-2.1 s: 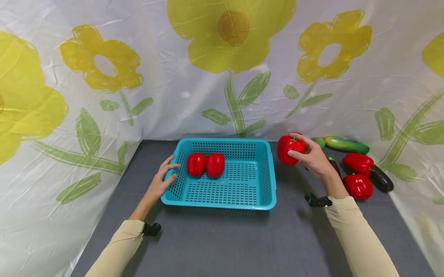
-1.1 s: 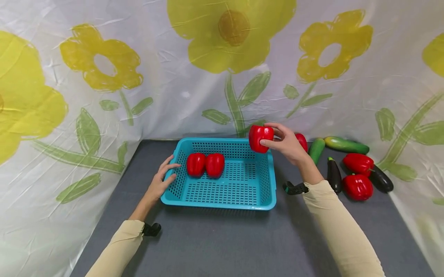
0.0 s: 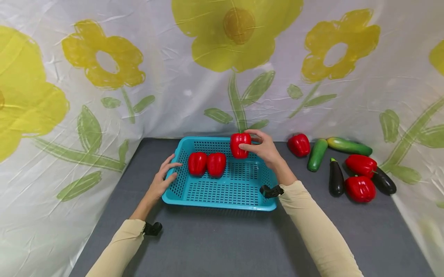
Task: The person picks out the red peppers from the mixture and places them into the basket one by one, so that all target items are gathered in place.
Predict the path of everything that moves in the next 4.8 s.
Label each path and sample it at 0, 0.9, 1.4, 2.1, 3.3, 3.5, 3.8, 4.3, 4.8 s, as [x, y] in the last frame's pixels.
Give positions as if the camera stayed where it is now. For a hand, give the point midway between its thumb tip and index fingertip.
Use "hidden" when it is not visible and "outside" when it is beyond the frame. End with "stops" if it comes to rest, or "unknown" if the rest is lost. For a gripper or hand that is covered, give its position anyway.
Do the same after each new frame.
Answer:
red bell pepper: [240, 145] [235, 156] [236, 159] [235, 163] stops
right hand: [238, 139] [231, 148] [232, 152] [231, 156] [235, 150] [237, 149] [241, 150] [260, 152] [294, 158]

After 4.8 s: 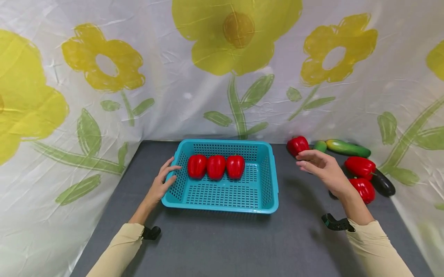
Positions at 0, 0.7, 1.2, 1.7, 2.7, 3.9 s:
red bell pepper: [363, 190] [363, 190] [363, 190] [359, 190] [358, 190] [354, 182]
right hand: [294, 160] [328, 165] [348, 174] [351, 182] [347, 186] [348, 176]

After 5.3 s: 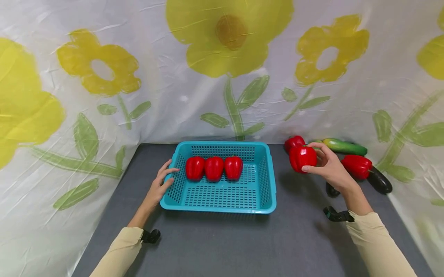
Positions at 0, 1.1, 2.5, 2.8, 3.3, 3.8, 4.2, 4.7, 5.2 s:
red bell pepper: [302, 158] [235, 148] [190, 182] [189, 185] [188, 187] [189, 193] stops
right hand: [298, 156] [229, 147] [186, 178] [183, 181] [183, 184] [185, 187] stops

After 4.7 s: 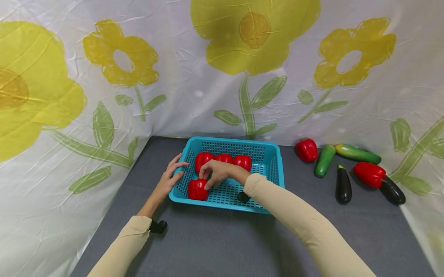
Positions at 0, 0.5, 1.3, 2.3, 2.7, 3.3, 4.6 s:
right hand: [198, 183] [197, 182] [206, 169] [264, 159] [291, 162] [348, 166] [366, 169]

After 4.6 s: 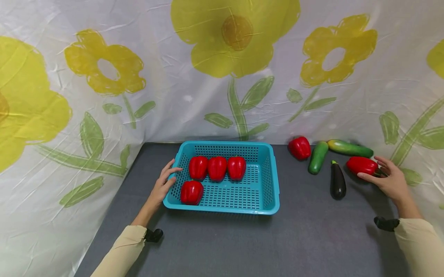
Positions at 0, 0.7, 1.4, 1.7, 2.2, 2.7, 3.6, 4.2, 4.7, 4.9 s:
red bell pepper: [361, 166] [359, 166] [355, 161] [347, 160] [332, 160] [319, 160] [307, 160] [296, 160] [278, 159] [272, 158]
right hand: [358, 164] [355, 164] [353, 159] [347, 156] [332, 156] [318, 156] [305, 156] [290, 154] [271, 152] [266, 151]

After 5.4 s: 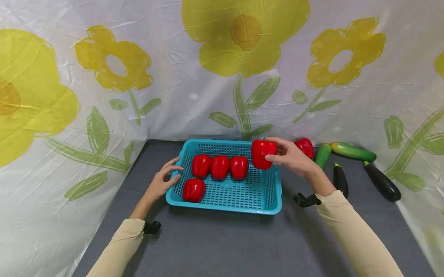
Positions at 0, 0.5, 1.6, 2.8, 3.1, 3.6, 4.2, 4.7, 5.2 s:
red bell pepper: [264, 154] [252, 152] [223, 167] [217, 189] [216, 189] stops
right hand: [259, 148] [247, 147] [220, 161] [215, 181] [215, 182] [215, 184] [214, 184] stops

